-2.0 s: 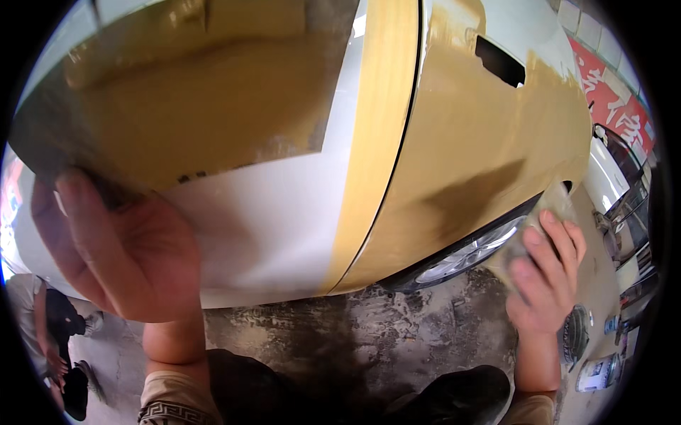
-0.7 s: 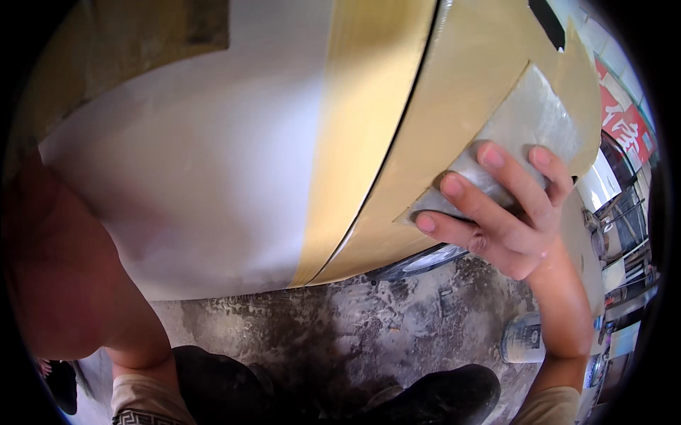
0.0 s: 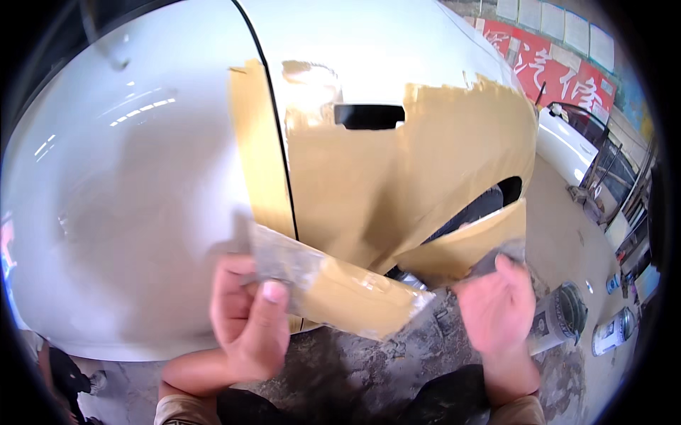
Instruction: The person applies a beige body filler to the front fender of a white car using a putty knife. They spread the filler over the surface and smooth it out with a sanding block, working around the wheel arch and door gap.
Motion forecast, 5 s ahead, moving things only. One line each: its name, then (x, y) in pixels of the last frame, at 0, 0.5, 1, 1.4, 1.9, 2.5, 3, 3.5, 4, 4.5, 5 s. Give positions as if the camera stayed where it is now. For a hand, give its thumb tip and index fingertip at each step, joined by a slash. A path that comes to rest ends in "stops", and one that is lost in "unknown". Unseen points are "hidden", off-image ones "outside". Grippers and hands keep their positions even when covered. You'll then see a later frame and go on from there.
metal plate loaded with beige filler: (335, 287) (266, 274) (183, 260) (183, 264) (177, 249) (191, 271) (188, 246) (243, 254) (170, 283) (240, 341) (300, 357)
gray metal putty spreader: (468, 250) (459, 265) (360, 94) (379, 128) (388, 161) (385, 224) (383, 275) (443, 295) (446, 310) (401, 370) (394, 370)
left hand: (266, 291)/(259, 262) (201, 290)/(187, 250) (129, 297)/(102, 255) (131, 301)/(102, 259) (111, 290)/(100, 256) (115, 312)/(94, 269) (108, 310)/(86, 269) (196, 303)/(160, 267) (115, 346)/(77, 272) (197, 394)/(168, 366) (289, 374)/(267, 361)
right hand: (507, 260)/(487, 217) (452, 291)/(431, 268) (392, 127)/(351, 77) (389, 168)/(352, 119) (413, 197)/(372, 150) (374, 250)/(345, 227) (357, 294)/(343, 281) (420, 319)/(416, 305) (443, 337)/(444, 327) (395, 373)/(381, 369) (415, 391)/(394, 392)

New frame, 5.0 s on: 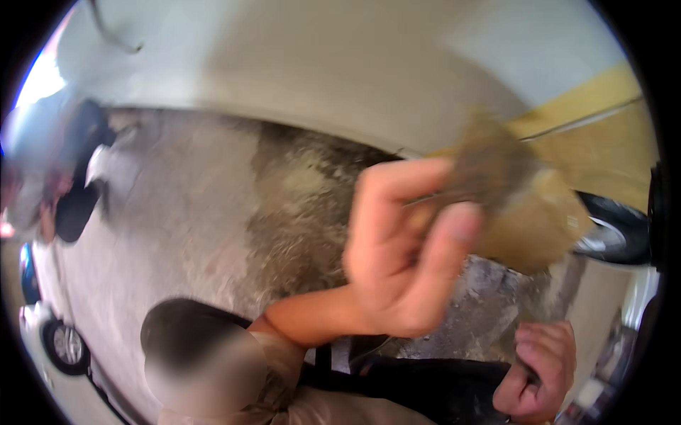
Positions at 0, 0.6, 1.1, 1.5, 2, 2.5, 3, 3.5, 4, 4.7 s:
metal plate loaded with beige filler: (511, 197) (415, 261) (274, 124) (264, 123) (280, 121) (269, 117) (257, 124) (272, 135) (307, 136) (301, 156)
gray metal putty spreader: (537, 313) (542, 310) (630, 255) hidden hidden hidden (648, 223) hidden hidden (633, 210)
left hand: (453, 215)/(423, 158) (364, 304)/(329, 247) (187, 186)/(180, 153) (189, 177)/(186, 147) (197, 179)/(194, 141) (190, 174)/(189, 143) (181, 182)/(180, 149) (195, 178)/(197, 145) (230, 176)/(229, 143) (223, 192)/(221, 153)
right hand: (526, 359)/(522, 348) (481, 334)/(490, 321) (585, 266)/(592, 243) (632, 178)/(616, 151) (624, 160)/(609, 134) (628, 175)/(616, 148) (626, 233)/(624, 210) unknown

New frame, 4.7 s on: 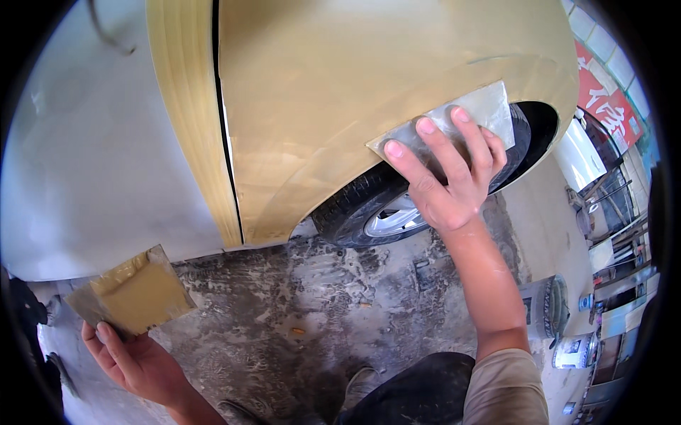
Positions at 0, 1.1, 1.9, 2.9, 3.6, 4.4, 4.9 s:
metal plate loaded with beige filler: (133, 295) (145, 300) (149, 305) (136, 305) (136, 306) stops
gray metal putty spreader: (447, 133) (493, 105) (529, 91) (356, 129) (307, 107) (414, 161) (418, 190)
left hand: (100, 335)/(91, 311) (110, 338)/(100, 314) (114, 342)/(103, 317) (103, 351)/(109, 326) (105, 343)/(107, 319) (105, 333)/(96, 310) (105, 339)/(102, 315)
right hand: (410, 158)/(392, 145) (470, 128)/(450, 106) (513, 109)/(496, 76) (324, 183)/(296, 179) (305, 155)/(268, 160) (391, 179)/(365, 177) (399, 204)/(368, 201)

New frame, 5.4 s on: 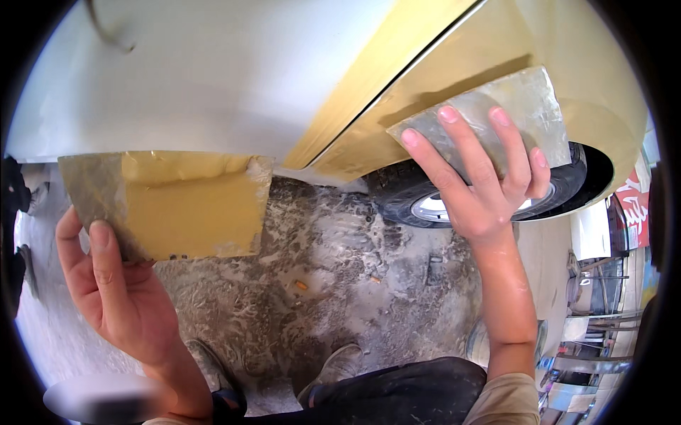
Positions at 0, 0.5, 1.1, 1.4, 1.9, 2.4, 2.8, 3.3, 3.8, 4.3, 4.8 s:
metal plate loaded with beige filler: (170, 205) (171, 203) (177, 200) (175, 210) (177, 204) (187, 198) (185, 200) (184, 206) (178, 198) (182, 212) (186, 209)
gray metal putty spreader: (484, 125) (464, 104) (472, 136) (500, 179) (574, 52) (558, 95) (533, 164) (523, 111) (513, 119) (513, 185) (564, 72)
left hand: (91, 238)/(84, 198) (97, 240)/(90, 194) (98, 233)/(94, 187) (101, 235)/(98, 198) (103, 229)/(102, 188) (110, 222)/(109, 188) (111, 223)/(110, 189) (108, 230)/(104, 191) (106, 223)/(110, 190) (117, 232)/(109, 205) (112, 234)/(106, 201)
right hand: (435, 148)/(418, 131) (418, 132)/(389, 119) (429, 154)/(414, 139) (460, 185)/(454, 169) (546, 87)/(516, 47) (530, 117)/(509, 82) (506, 171)/(495, 154) (467, 137)/(450, 121) (472, 133)/(450, 115) (487, 193)/(480, 179) (532, 98)/(503, 57)

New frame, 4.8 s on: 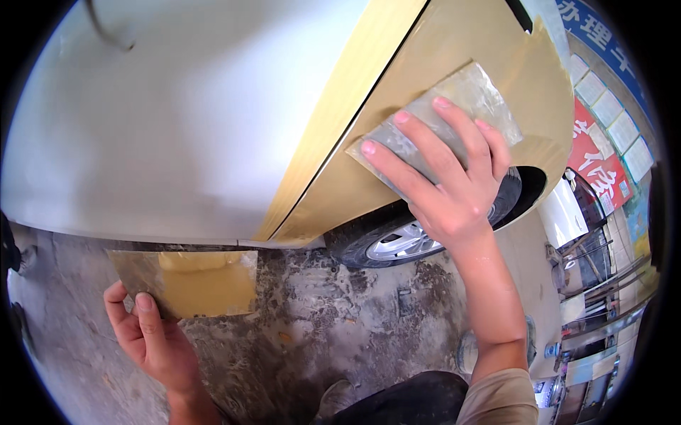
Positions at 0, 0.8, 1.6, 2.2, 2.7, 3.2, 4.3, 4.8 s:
metal plate loaded with beige filler: (189, 283) (234, 302) (235, 304) (191, 278) (221, 283) (267, 285) (155, 251) (150, 252)
gray metal putty spreader: (438, 133) (382, 268) (394, 274) (402, 199) (387, 190) (426, 261) (355, 272) (346, 213)
left hand: (139, 302)/(128, 279) (178, 305)/(174, 283) (177, 299)/(174, 279) (139, 284)/(140, 264) (176, 283)/(174, 264) (224, 289)/(219, 273) (120, 291)/(110, 274) (115, 281)/(111, 264)
right hand: (413, 164)/(383, 144) (398, 270)/(386, 249) (433, 283)/(411, 262) (389, 223)/(358, 208) (380, 216)/(345, 202) (421, 280)/(403, 260) (325, 285)/(315, 277) (319, 236)/(305, 228)

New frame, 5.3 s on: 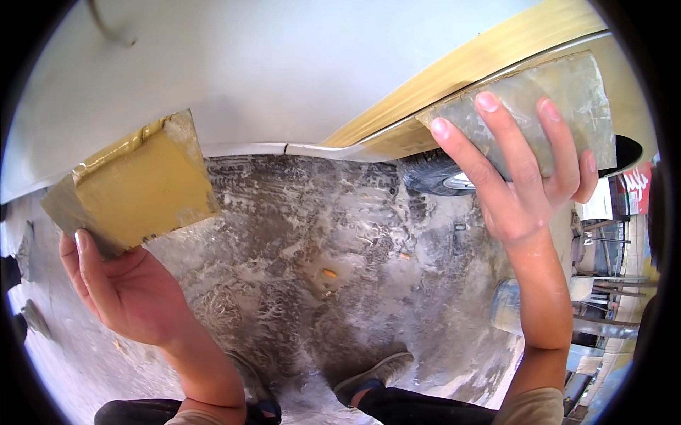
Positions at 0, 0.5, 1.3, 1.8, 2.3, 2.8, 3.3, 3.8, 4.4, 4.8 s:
metal plate loaded with beige filler: (136, 186) (127, 181) (141, 187) (141, 187) (148, 195) (146, 198) (155, 199) (162, 196) (168, 193) (159, 198)
gray metal putty spreader: (521, 119) (528, 146) (537, 137) (531, 152) (565, 151) (558, 166) (548, 112) (535, 160) (475, 153) (469, 135)
left hand: (83, 258)/(80, 227) (82, 263)/(74, 226) (82, 267)/(76, 229) (83, 265)/(74, 231) (87, 267)/(77, 237) (84, 268)/(76, 232) (92, 267)/(85, 230) (98, 267)/(88, 232) (93, 276)/(82, 239) (90, 285)/(79, 246)
right hand: (475, 145)/(443, 124) (499, 154)/(471, 143) (501, 153)/(468, 136) (505, 160)/(479, 143) (537, 157)/(525, 139) (517, 174)/(500, 159) (502, 138)/(469, 114) (507, 169)/(494, 154) (424, 165)/(410, 151) (446, 149)/(400, 138)

